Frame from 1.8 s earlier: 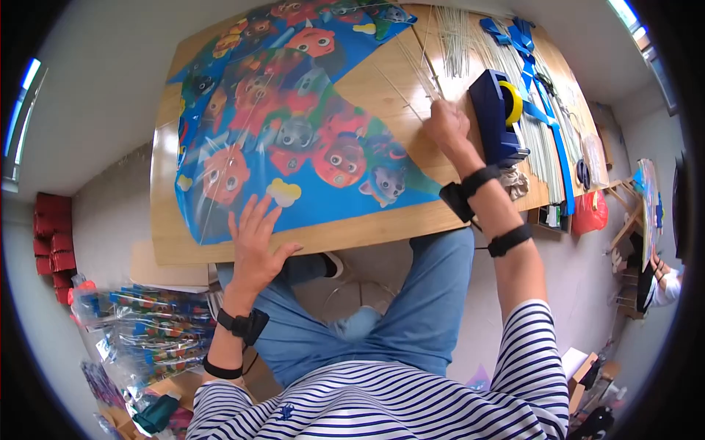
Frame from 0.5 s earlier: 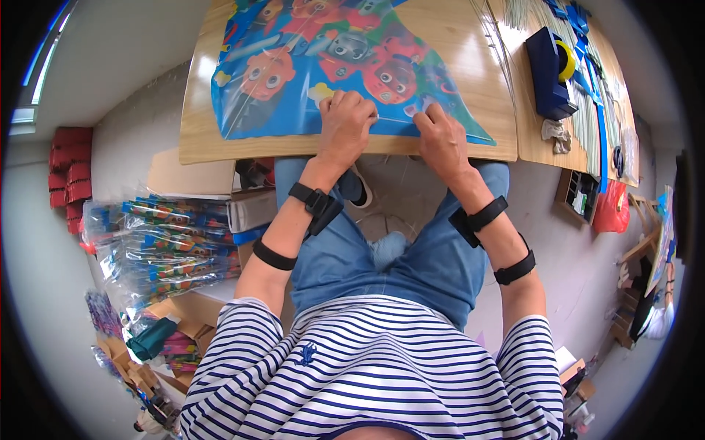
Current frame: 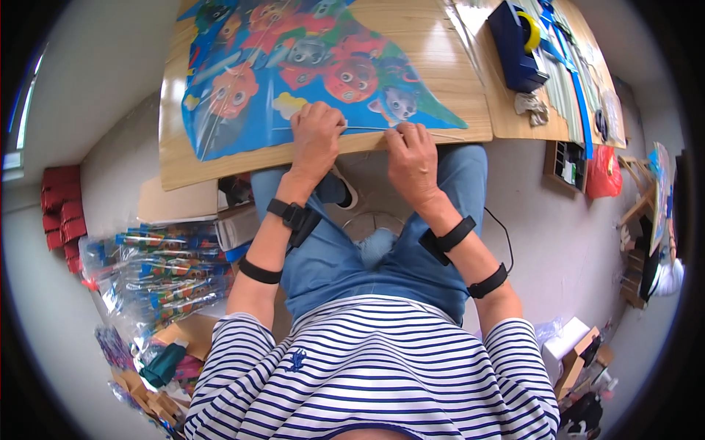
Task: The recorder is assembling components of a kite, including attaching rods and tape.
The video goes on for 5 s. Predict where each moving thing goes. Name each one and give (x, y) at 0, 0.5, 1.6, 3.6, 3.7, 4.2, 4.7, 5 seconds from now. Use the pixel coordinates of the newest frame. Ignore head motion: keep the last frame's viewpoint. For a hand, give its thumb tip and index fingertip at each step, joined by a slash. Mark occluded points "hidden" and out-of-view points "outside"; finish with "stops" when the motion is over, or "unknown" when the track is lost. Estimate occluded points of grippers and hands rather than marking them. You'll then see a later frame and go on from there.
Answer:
thin white rod with connector: (369, 129) (362, 126) (360, 125) (359, 124) (360, 123) (362, 124) (354, 125) (362, 124)
left hand: (342, 128)/(342, 127) (332, 129)/(331, 128) (328, 130)/(330, 127) (350, 126)/(349, 125) (351, 126)/(350, 124) (348, 127)/(348, 124) (338, 129)/(338, 121) (349, 134)/(348, 124)
right hand: (395, 147)/(391, 132) (393, 151)/(393, 132) (391, 153)/(403, 124) (392, 153)/(404, 125) (393, 153)/(404, 124) (395, 152)/(403, 124) (423, 124)/(431, 102) (472, 63)/(474, 63)

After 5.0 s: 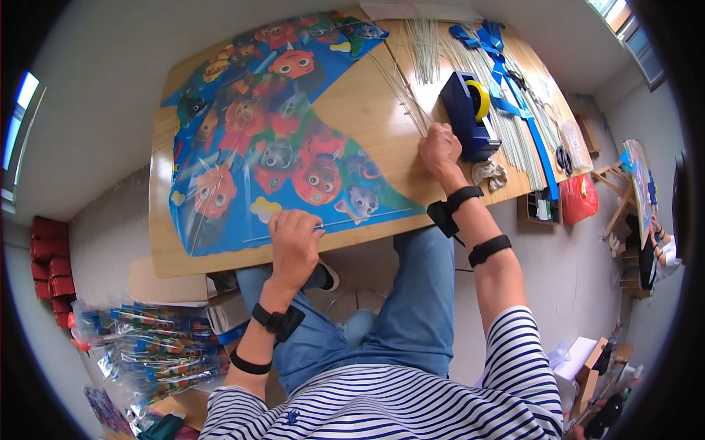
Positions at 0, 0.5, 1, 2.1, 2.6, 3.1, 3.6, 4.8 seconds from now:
plain thin white rod: (403, 93) (411, 110) (352, 213) (463, 223) (505, 240) (419, 156) (413, 118) hidden
strip of clear tape: hidden hidden hidden (502, 163) (506, 262) (491, 259) (490, 253) (423, 289)
left hand: (319, 233)/(317, 224) (347, 210)/(342, 195) (365, 212)/(364, 216) (447, 200)/(445, 205) (495, 214)/(492, 217) (406, 130)/(401, 134) (472, 160)/(467, 160) (295, 263)/(277, 255)
right hand: (428, 140)/(430, 139) (423, 155)/(423, 155) (426, 273)/(428, 270) (517, 180)/(513, 181) (525, 331)/(521, 336) (509, 336)/(508, 338) (496, 333)/(497, 333) (497, 305)/(499, 299)

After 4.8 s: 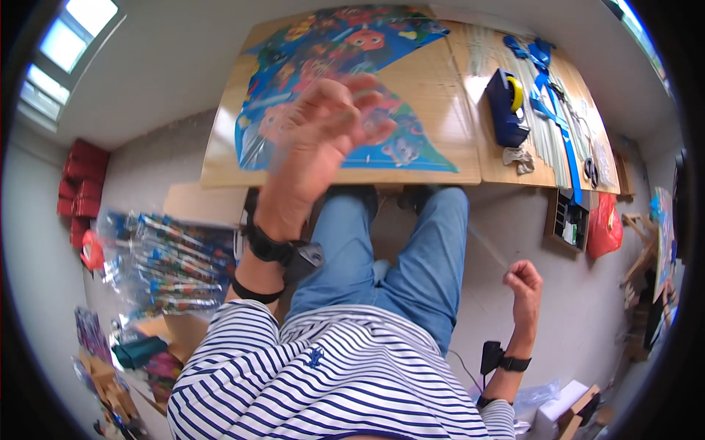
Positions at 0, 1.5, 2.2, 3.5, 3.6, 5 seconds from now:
strip of clear tape: (446, 209) (367, 164) (376, 169) (364, 168) stops
left hand: (359, 111)/(348, 103) (264, 160)/(260, 156) (283, 161)/(276, 155) (270, 159)/(263, 152) stops
right hand: (510, 278)/(512, 272) (480, 159)/(477, 151) (477, 164)/(477, 158) (462, 165)/(461, 165) (462, 167)/(461, 164) (467, 163)/(460, 156)

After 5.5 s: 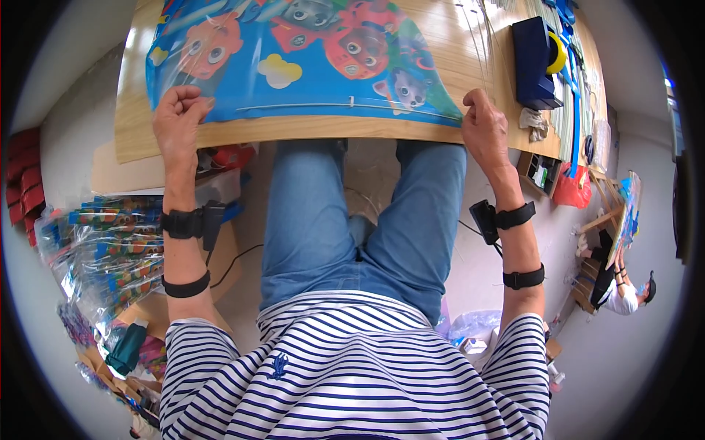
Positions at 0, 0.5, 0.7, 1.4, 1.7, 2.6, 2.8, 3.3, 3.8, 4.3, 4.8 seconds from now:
left hand: (210, 99)/(199, 90) (221, 101)/(209, 93) (223, 103)/(212, 96) (230, 104)/(219, 96) (228, 105)/(215, 99) (222, 105)/(209, 101) (213, 100)/(204, 94) (258, 147)/(245, 102) (259, 151)/(244, 101) (282, 161)/(268, 102) (273, 158)/(263, 102)
right hand: (477, 114)/(470, 102) (479, 113)/(474, 103) (480, 113)/(475, 104) (480, 111)/(474, 103) (481, 112)/(476, 103) (481, 121)/(490, 119) (388, 129)/(406, 92) (259, 158)/(262, 97) (276, 155)/(283, 96) (298, 142)/(332, 87) (350, 140)/(396, 97)

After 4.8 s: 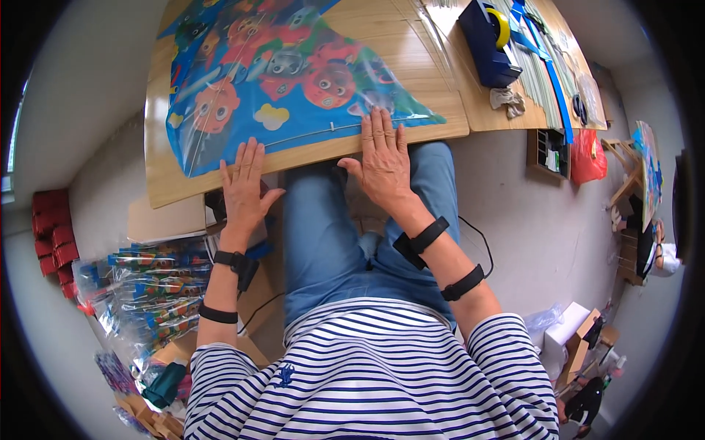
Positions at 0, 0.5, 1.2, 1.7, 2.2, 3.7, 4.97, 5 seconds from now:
left hand: (280, 192)/(262, 145) (277, 190)/(261, 144) (322, 192)/(310, 137) (272, 203)/(240, 159) (257, 177)/(228, 142) (380, 151)/(376, 125) (410, 122)/(401, 120) (410, 122)/(401, 120)
right hand: (339, 163)/(369, 116) (392, 147)/(424, 111) (324, 172)/(340, 124) (332, 170)/(346, 123) (313, 175)/(327, 129) (447, 133)/(449, 124) (433, 129)/(433, 128) (433, 129)/(433, 128)

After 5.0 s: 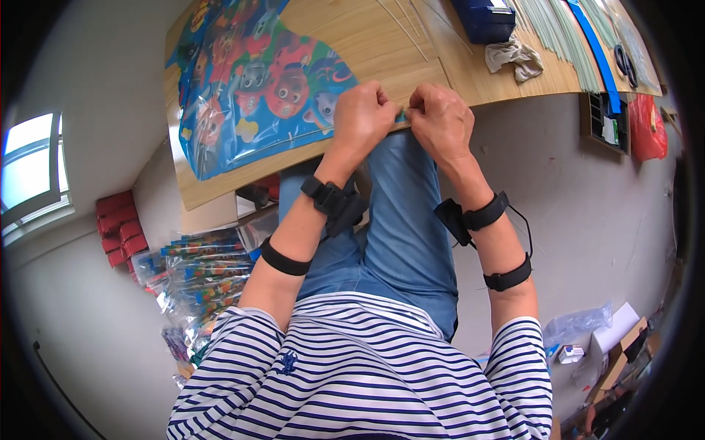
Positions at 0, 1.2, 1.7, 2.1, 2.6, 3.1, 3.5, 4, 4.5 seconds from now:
left hand: (391, 106)/(381, 105) (387, 104)/(384, 105) (391, 110)/(382, 106) (393, 111)/(382, 105) (388, 108)/(382, 104) (347, 151)/(341, 128) (341, 147)/(342, 134) (330, 116)/(328, 116) (330, 112)/(327, 113)

